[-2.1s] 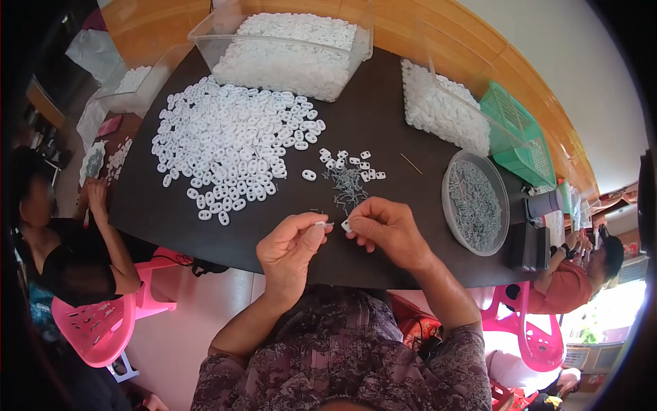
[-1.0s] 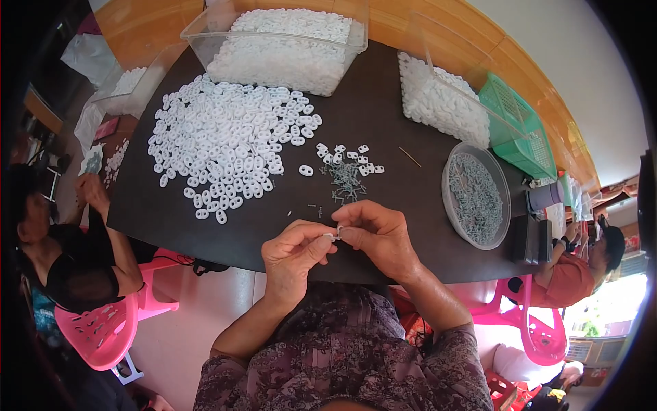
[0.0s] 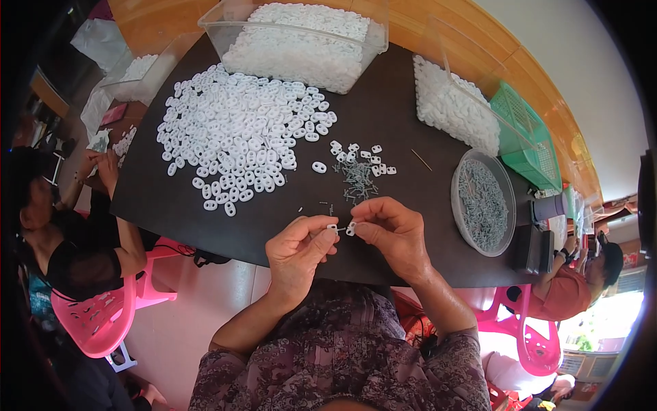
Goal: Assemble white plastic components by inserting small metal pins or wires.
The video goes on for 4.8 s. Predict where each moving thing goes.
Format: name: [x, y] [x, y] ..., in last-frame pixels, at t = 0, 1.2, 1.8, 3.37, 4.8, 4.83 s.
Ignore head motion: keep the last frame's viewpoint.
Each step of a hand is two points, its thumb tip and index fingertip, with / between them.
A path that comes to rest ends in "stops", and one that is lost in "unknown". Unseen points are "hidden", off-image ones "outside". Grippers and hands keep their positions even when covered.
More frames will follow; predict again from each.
small white two-hole plastic insert with metal pin: [333, 227] [316, 225] stops
white oval two-hole plastic shell: [319, 166] [318, 173] [344, 213] [333, 214] [323, 218] [323, 218]
left hand: [332, 231]/[333, 219] [313, 227]/[315, 216] [317, 228]/[321, 215] stops
right hand: [358, 226]/[356, 211] [325, 174]/[323, 167] [351, 207]/[343, 201] [342, 215]/[336, 206] [335, 219]/[328, 209] [335, 219]/[328, 209]

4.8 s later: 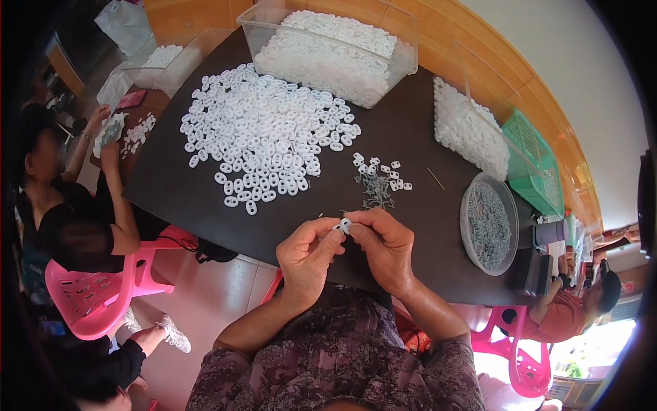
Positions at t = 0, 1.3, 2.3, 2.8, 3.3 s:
small white two-hole plastic insert with metal pin: [338, 227] [340, 228] [346, 234] [343, 240] [343, 246]
white oval two-hole plastic shell: [346, 224] [345, 226] [350, 232] [346, 240] [346, 246]
left hand: [339, 232]/[339, 221] [340, 233]/[343, 213] [343, 237]/[346, 215] [337, 246]/[340, 228] [334, 249]/[341, 235]
right hand: [353, 227]/[348, 217] [352, 235]/[350, 219] [348, 245]/[355, 222] [344, 249]/[352, 227] [337, 254]/[351, 233]

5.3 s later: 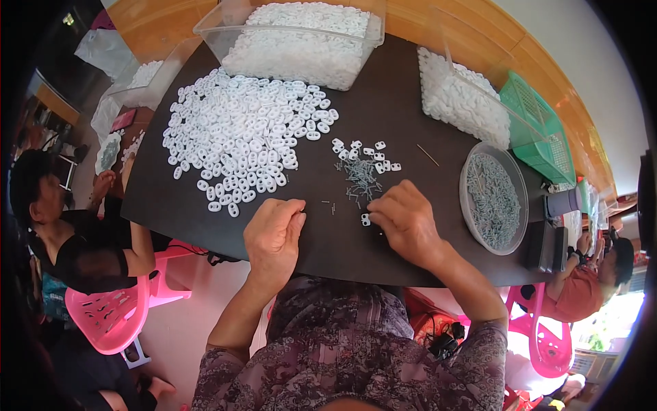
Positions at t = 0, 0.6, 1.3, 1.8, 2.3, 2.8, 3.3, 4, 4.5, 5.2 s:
small white two-hole plastic insert: [365, 219] [352, 235] [321, 239] [320, 245] [312, 233] [320, 235] [317, 237] [310, 227] [279, 236] [246, 245]
small gray metal pin: [325, 201] [325, 201] [325, 201] [326, 202] [325, 223] [327, 238] [324, 238] [316, 228] [289, 233] [257, 242]
left hand: [300, 214]/[302, 204] [338, 244]/[335, 234] [315, 240]/[319, 235] [320, 248]/[322, 239] [312, 235]/[316, 228] [320, 236]/[324, 232] [320, 240]/[322, 235] [308, 230]/[314, 222] [279, 241]/[284, 228] [243, 246]/[248, 235]
right hand: [380, 209]/[379, 203] [360, 234]/[363, 228] [339, 211]/[339, 206] [336, 202]/[335, 199] [335, 222]/[336, 216] [336, 239]/[336, 231] [330, 239]/[330, 231] [325, 227]/[326, 222] [301, 216]/[296, 209] [299, 215]/[285, 206]

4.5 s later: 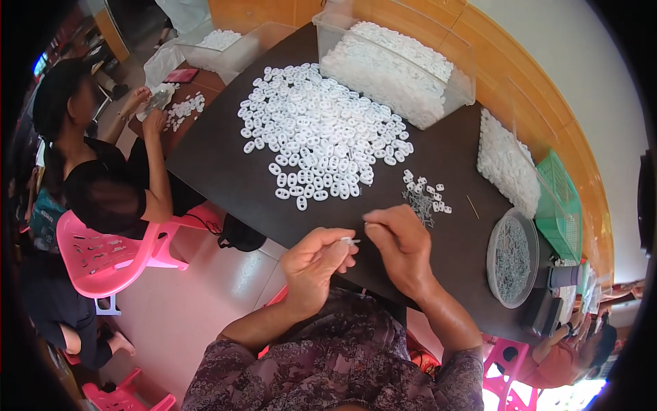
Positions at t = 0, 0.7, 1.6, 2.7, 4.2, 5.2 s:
small white two-hole plastic insert: [346, 240] [320, 240] [344, 227] [361, 234] [373, 237] [371, 240]
white oval two-hole plastic shell: hidden [347, 215] [365, 217] [373, 227] [372, 231] [371, 237]
small gray metal pin: [356, 240] [330, 239] [352, 227] [367, 233] hidden hidden
left hand: [346, 244]/[352, 235] [317, 240]/[323, 231] [339, 229]/[343, 217] [363, 239]/[363, 224] [367, 238]/[371, 217] [362, 238]/[367, 222]
right hand: [370, 228]/[369, 221] [359, 227]/[351, 215] [368, 217]/[367, 205] [379, 224]/[376, 217] [380, 233]/[378, 226] [369, 249]/[380, 227]

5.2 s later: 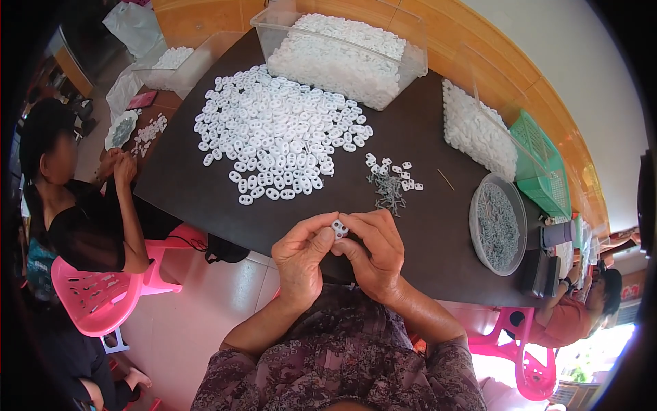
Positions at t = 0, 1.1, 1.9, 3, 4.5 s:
small white two-hole plastic insert: [339, 231] [335, 236] [331, 239] [335, 253] hidden
white oval two-hole plastic shell: [339, 228] [334, 234] [331, 236] [335, 251] hidden
left hand: [329, 230]/[332, 214] [328, 238]/[329, 224] [319, 239]/[322, 226] [323, 255]/[328, 241] [267, 209]/[265, 198]
right hand: [340, 241]/[345, 216] [334, 243]/[339, 222] [325, 251]/[336, 225] [327, 260]/[339, 237] [515, 117]/[515, 114]

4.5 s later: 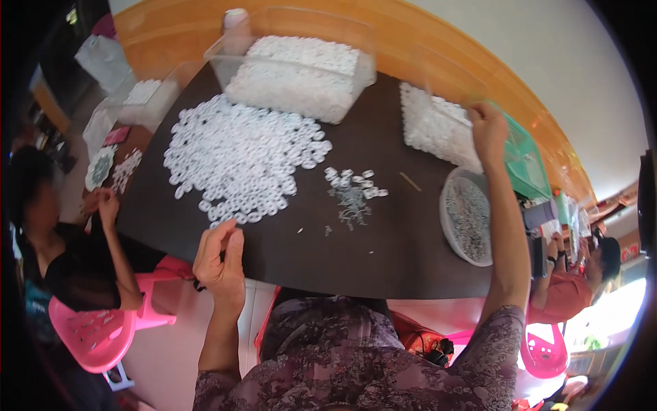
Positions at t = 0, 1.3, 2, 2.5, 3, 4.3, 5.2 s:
small white two-hole plastic insert: hidden hidden [330, 172] [329, 189] [329, 206] [320, 242] [311, 242]
small gray metal pin: hidden hidden [327, 233] [367, 224] [358, 224] [326, 242] [318, 243]
left hand: [235, 233]/[233, 224] [267, 236]/[265, 229] [293, 197]/[298, 190] [322, 170]/[329, 166] [328, 208]/[328, 202] [322, 246]/[322, 240] [312, 245]/[312, 239]
right hand: [472, 108]/[472, 105] [305, 201]/[300, 197] [335, 228]/[330, 223] [376, 226]/[378, 221] [365, 230]/[364, 222] [332, 244]/[332, 233] [324, 246]/[322, 239]

